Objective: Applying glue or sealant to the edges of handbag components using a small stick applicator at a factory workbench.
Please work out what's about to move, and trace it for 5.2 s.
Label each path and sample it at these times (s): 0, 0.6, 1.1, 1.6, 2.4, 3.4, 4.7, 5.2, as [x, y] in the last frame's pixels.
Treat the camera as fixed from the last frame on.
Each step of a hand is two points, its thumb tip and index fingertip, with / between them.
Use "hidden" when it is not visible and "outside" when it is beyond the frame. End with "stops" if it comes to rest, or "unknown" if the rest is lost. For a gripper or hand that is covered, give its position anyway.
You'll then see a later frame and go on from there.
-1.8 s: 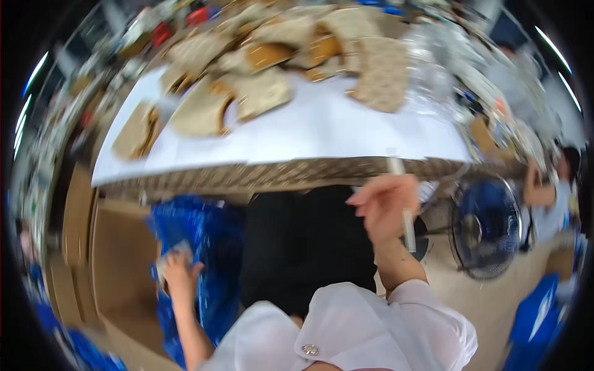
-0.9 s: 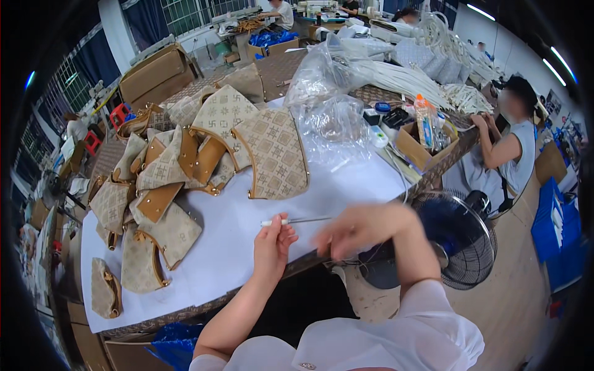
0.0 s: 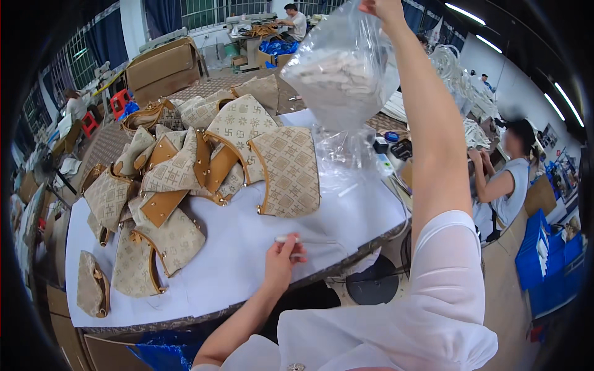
clear plastic bag of small parts: [339, 72] outside outside [266, 360] [246, 361] [255, 342] [287, 338] [289, 332]
left hand: [293, 238]/[297, 234] outside/[181, 330] outside outside outside/[166, 358] [157, 350]/[162, 344] [276, 354]/[281, 345] [290, 347]/[286, 340]
right hand: outside/[364, 1] [105, 360]/[82, 321] outside outside [326, 350]/[334, 330] [340, 281]/[318, 285] outside [281, 367]/[273, 366]

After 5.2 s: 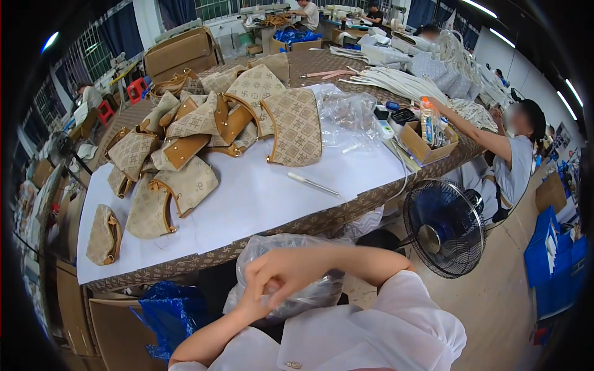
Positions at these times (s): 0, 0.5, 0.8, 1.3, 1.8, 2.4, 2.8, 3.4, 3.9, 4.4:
clear plastic bag of small parts: [288, 276] [287, 274] [285, 272] [287, 272] [279, 280] [289, 285] [284, 275] [281, 271] [280, 273] [270, 280]
left hand: [286, 288]/[283, 279] [299, 282]/[291, 277] [289, 265]/[281, 260] [276, 286]/[282, 276] [252, 278]/[250, 280] [260, 282]/[254, 287] [254, 291]/[248, 286] [245, 302]/[234, 300] [276, 306]/[268, 303] [255, 295]/[253, 301]
right hand: [274, 298]/[266, 296] [284, 279]/[286, 272] [288, 265]/[295, 260] [283, 296]/[277, 292] [263, 269]/[259, 261] [271, 292]/[276, 278] [280, 283]/[291, 273] [284, 297]/[295, 282] [284, 275]/[298, 273] [288, 298]/[298, 288]

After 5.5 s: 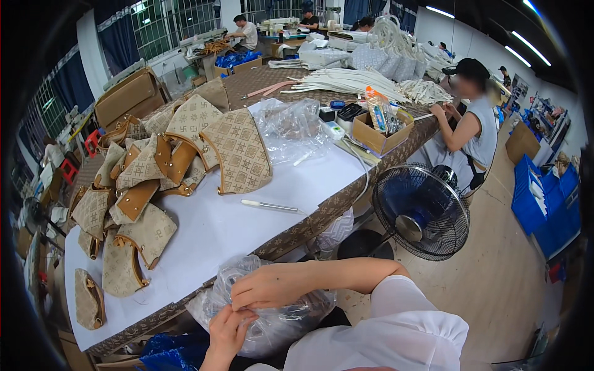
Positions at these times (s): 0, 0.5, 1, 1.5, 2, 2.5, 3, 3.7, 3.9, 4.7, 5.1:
clear plastic bag of small parts: [265, 309] [264, 308] [262, 305] [264, 310] [268, 307] [260, 305] [256, 312] [250, 311] [252, 307] [253, 301] [257, 311]
left hand: [253, 317]/[248, 315] [252, 321]/[239, 319] [242, 328]/[240, 330] [241, 329]/[232, 327] [232, 316]/[229, 322] [236, 311]/[230, 307] [243, 311]/[237, 304] [225, 311]/[227, 308] [237, 323]/[240, 323] [232, 330]/[233, 325] [236, 324]/[235, 321]
right hand: [254, 310]/[243, 308] [250, 311]/[245, 305] [257, 335]/[253, 332] [255, 334]/[249, 326] [243, 313]/[239, 305] [246, 312]/[237, 306] [253, 305]/[250, 299] [253, 301]/[247, 301] [267, 324]/[256, 323] [259, 330]/[263, 321] [234, 333]/[234, 328]

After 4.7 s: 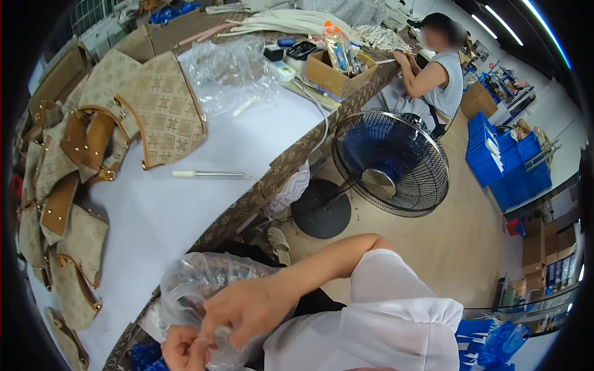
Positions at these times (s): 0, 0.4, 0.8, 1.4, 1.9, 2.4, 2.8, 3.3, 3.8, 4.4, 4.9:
clear plastic bag of small parts: [218, 306] [227, 316] [225, 319] [222, 319] [221, 318] [221, 317] [221, 325] [229, 321] [229, 321] [223, 324] [228, 326]
left hand: [207, 344]/[205, 337] [208, 335]/[205, 332] [195, 325]/[195, 320] [204, 334]/[195, 336] [212, 342]/[198, 342] [204, 333]/[198, 342] [193, 339]/[194, 349] [179, 335]/[173, 335] [183, 339]/[179, 343] [186, 341]/[184, 354] [180, 347]/[186, 360]
right hand: [240, 348]/[241, 336] [213, 358]/[210, 351] [214, 332]/[205, 329] [214, 333]/[204, 323] [236, 343]/[228, 342] [216, 329]/[207, 323] [200, 339]/[193, 338] [192, 331]/[178, 329] [192, 335]/[181, 338] [198, 342]/[193, 338] [185, 341]/[181, 336]

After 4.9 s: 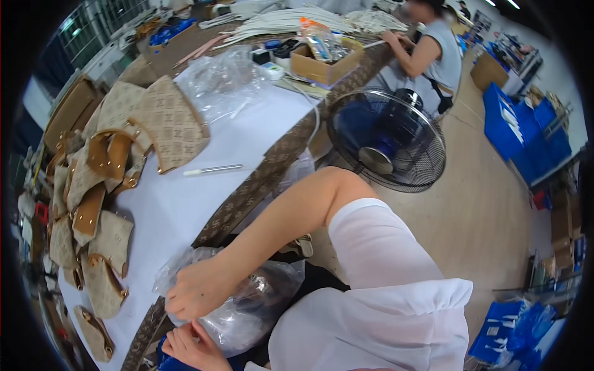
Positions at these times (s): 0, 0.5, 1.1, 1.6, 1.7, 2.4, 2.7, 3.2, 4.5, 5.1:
white and metal stick applicator: [213, 170] [213, 170] [213, 170] [213, 170] [213, 170] [213, 170] [213, 170] [213, 170] [213, 170] [197, 214]
clear plastic bag of small parts: [237, 299] [238, 297] [242, 294] [242, 292] [242, 292] [244, 292] [240, 290] [236, 286] [208, 49] [202, 46]
left hand: [193, 316]/[196, 328] [194, 316]/[194, 326] [211, 311]/[206, 320] [209, 307]/[206, 313] [207, 308]/[204, 312] [215, 317]/[208, 320] [218, 315]/[211, 316] [207, 325]/[182, 303] [212, 43]/[212, 45] [153, 247]/[158, 231]
right hand: [197, 310]/[194, 304] [201, 302]/[196, 301] [214, 296]/[209, 293] [215, 294]/[213, 290] [215, 294]/[214, 290] [226, 304]/[222, 296] [231, 297]/[226, 292] [288, 286]/[267, 237] [220, 50]/[237, 40] [216, 217]/[225, 215]

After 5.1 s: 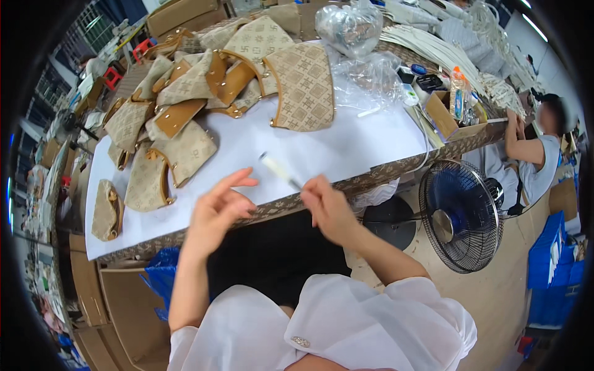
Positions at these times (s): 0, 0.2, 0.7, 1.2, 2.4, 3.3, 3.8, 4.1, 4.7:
white and metal stick applicator: [290, 179] [254, 230] [219, 215] [376, 209] [249, 255] [249, 235] [249, 232] [245, 234] [244, 242]
beige patterned handbag with tan trim: [303, 87] [303, 87] [303, 87] [307, 82] [227, 283] [238, 280] stops
left hand: [241, 190]/[251, 178] [239, 225]/[248, 207] [206, 218]/[217, 202] [282, 94]/[286, 95] [221, 290]/[220, 287] [221, 267]/[221, 265] [223, 258]/[222, 251] [220, 259]/[219, 253] [221, 266]/[222, 261]
right hand: [304, 191]/[311, 193] [269, 238]/[275, 237] [265, 272]/[270, 251] [390, 224]/[360, 207] [243, 261]/[233, 261] [279, 222]/[238, 226] [249, 227]/[247, 228] [238, 233]/[241, 234] [231, 249]/[234, 247]

